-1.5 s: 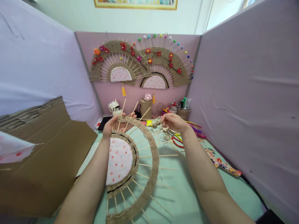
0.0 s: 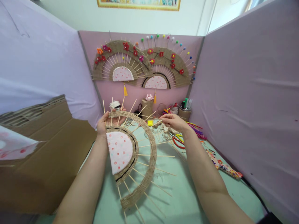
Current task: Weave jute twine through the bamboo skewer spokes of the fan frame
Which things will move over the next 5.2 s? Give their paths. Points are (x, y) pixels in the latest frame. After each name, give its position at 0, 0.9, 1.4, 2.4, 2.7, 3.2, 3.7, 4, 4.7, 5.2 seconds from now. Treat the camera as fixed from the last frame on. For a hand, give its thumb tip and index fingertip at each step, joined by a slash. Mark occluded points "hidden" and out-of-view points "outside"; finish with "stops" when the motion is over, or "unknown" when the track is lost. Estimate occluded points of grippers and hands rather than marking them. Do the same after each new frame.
semicircular skewer and jute fan frame: (132, 151) (136, 150) (137, 150) (143, 128) (137, 125) (136, 123) (135, 122) (134, 121) (130, 121) (130, 118)
left hand: (110, 112)/(114, 111) (111, 112)/(116, 111) (113, 114)/(118, 112) (133, 122)/(136, 118) (127, 120)/(131, 116) (127, 118)/(130, 115) (125, 117)/(126, 114) (124, 117)/(125, 112) (120, 116)/(121, 112) (119, 114)/(120, 110)
right hand: (161, 120)/(160, 120) (156, 135)/(156, 136) (158, 126)/(151, 126) (161, 115)/(158, 115) (161, 116)/(158, 116) (161, 116)/(157, 116) (161, 116)/(157, 115) (161, 116)/(157, 114) (166, 114)/(165, 116) (164, 117)/(161, 119)

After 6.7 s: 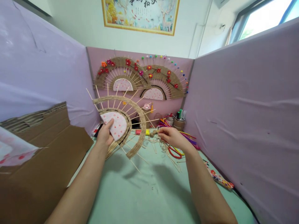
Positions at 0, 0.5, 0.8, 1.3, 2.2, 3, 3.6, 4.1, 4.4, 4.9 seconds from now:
semicircular skewer and jute fan frame: (124, 121) (127, 120) (130, 122) (129, 122) (121, 118) (127, 118) (122, 117) (118, 115) (117, 115) (120, 116)
left hand: (114, 120)/(113, 116) (118, 120)/(119, 116) (121, 122)/(122, 118) (120, 122)/(121, 117) (114, 119)/(110, 114) (120, 120)/(119, 117) (114, 119)/(112, 115) (109, 118)/(108, 115) (109, 119)/(106, 115) (112, 119)/(109, 115)
right hand: (159, 134)/(159, 137) (166, 139)/(165, 135) (162, 145)/(159, 141) (156, 150)/(153, 146) (156, 151)/(153, 149) (155, 155)/(149, 151) (153, 156)/(149, 153) (154, 155)/(150, 153) (156, 155)/(154, 155) (151, 164)/(147, 156)

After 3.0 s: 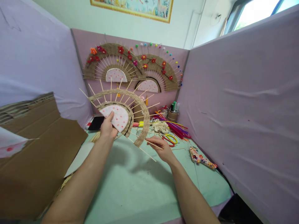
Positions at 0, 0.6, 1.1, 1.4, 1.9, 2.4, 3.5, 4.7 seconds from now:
semicircular skewer and jute fan frame: (121, 110) (116, 108) (112, 107) (111, 107) (115, 108) (119, 109) (131, 132) (127, 140)
left hand: (114, 112)/(113, 108) (108, 111)/(106, 107) (103, 110)/(101, 106) (103, 110)/(99, 106) (106, 111)/(103, 107) (110, 112)/(110, 108) (125, 136)/(125, 132) (146, 158)/(147, 152)
right hand: (150, 143)/(144, 141) (148, 145)/(144, 142) (149, 144)/(145, 143) (151, 144)/(149, 144) (146, 152)/(142, 145) (147, 151)/(142, 145) (156, 143)/(155, 146) (150, 155)/(152, 159)

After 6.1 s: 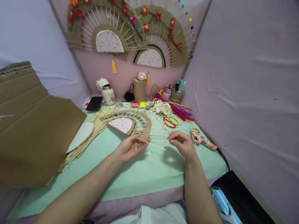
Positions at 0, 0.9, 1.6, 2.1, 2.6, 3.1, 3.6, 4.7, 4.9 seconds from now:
semicircular skewer and jute fan frame: (128, 121) (128, 121) (127, 123) (128, 123) (131, 122) (134, 124) (134, 123) stops
left hand: (141, 136)/(144, 131) (144, 138)/(146, 131) (145, 140)/(148, 132) (145, 142)/(148, 132) (146, 143)/(150, 134) (136, 128)/(152, 137) (131, 130)/(142, 133) (131, 135)/(135, 135) (129, 135)/(132, 135)
right hand: (169, 141)/(171, 140) (165, 132)/(168, 136) (159, 130)/(164, 136) (172, 131)/(172, 132) (174, 127)/(173, 129) (161, 134)/(160, 136) (162, 135)/(161, 136) (167, 134)/(167, 134) (168, 133)/(167, 134)

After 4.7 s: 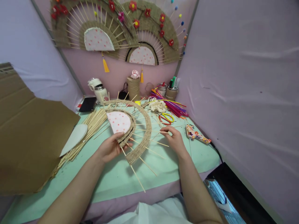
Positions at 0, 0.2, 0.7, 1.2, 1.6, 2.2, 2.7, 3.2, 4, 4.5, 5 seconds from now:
semicircular skewer and jute fan frame: (129, 121) (127, 121) (125, 126) (130, 133) (131, 133) (122, 126) (110, 122) (114, 127) (117, 116) (118, 114) (114, 121)
left hand: (125, 135)/(130, 134) (123, 135)/(127, 134) (122, 142)/(126, 142) (132, 148)/(137, 150) (137, 152)/(142, 155) (116, 145)/(123, 146) (97, 136)/(100, 141) (115, 133)/(116, 128) (120, 136)/(117, 132) (114, 127)/(115, 127) (106, 119)/(90, 105)
right hand: (162, 131)/(161, 132) (163, 131)/(162, 131) (159, 125)/(157, 127) (154, 129)/(151, 130) (153, 127)/(151, 128) (163, 109)/(157, 111) (165, 101)/(161, 105) (151, 92)/(153, 85) (130, 94)/(130, 95) (126, 99)/(126, 99) (117, 109)/(119, 108)

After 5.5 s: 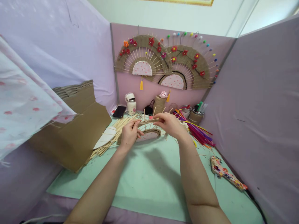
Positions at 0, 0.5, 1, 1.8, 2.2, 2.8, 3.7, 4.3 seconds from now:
small bundle of jute twine: (173, 123) (173, 123) (173, 123) (173, 123) (173, 123) (174, 126) (223, 116) (150, 147)
right hand: (154, 123)/(153, 119) (154, 120)/(159, 123) (187, 115)/(186, 116) (222, 31)/(252, 10) unknown

